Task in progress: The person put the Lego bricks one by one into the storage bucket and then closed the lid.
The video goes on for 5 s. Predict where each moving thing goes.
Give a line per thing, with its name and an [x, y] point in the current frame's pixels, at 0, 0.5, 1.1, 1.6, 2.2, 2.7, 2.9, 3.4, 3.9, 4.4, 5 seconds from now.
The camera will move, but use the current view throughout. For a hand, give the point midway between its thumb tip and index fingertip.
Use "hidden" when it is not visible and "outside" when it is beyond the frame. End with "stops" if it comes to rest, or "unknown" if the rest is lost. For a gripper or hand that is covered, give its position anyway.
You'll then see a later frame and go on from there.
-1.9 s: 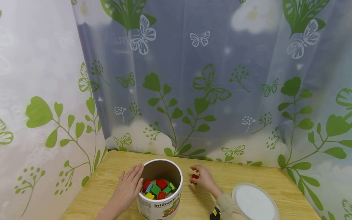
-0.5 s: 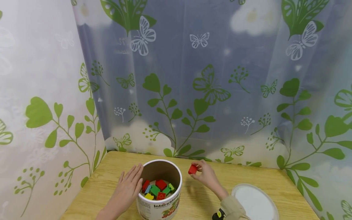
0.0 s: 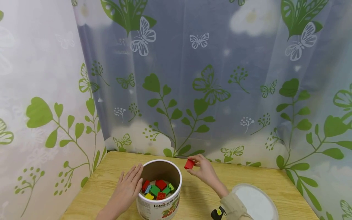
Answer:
red toy brick: [189, 164] [173, 162] [160, 172] [165, 177] [172, 183] stops
right hand: [187, 162] [172, 160] [159, 169] [158, 170] [166, 164] [175, 162] [181, 161] [199, 162] [218, 164] [239, 169] [268, 186]

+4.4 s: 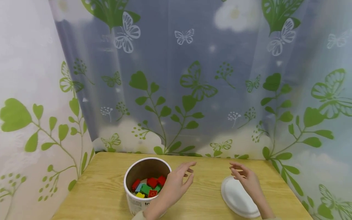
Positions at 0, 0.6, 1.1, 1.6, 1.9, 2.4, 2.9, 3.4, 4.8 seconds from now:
round white bucket lid: [242, 196] [242, 196] [243, 196] [241, 195] [240, 192] [233, 180] [229, 170] [227, 165] [188, 156]
left hand: [195, 165] [213, 185] [220, 192] [220, 192] [219, 187] [211, 175] [206, 165] [203, 161] [165, 153]
right hand: [228, 163] [255, 177] [257, 188] [256, 191] [257, 188] [250, 178] [248, 169] [246, 163] [207, 151]

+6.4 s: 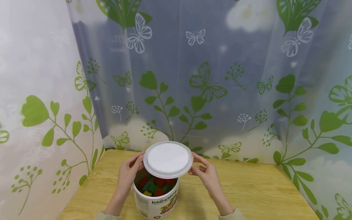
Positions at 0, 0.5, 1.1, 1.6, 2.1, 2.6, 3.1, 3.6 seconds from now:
round white bucket lid: [168, 159] [166, 157] [165, 159] [159, 168] [155, 174] stops
left hand: [146, 151] [144, 152] [143, 152] [139, 157] [136, 164] [137, 167] stops
right hand: [190, 156] [190, 156] [187, 153] [181, 161] [176, 169] [177, 169] stops

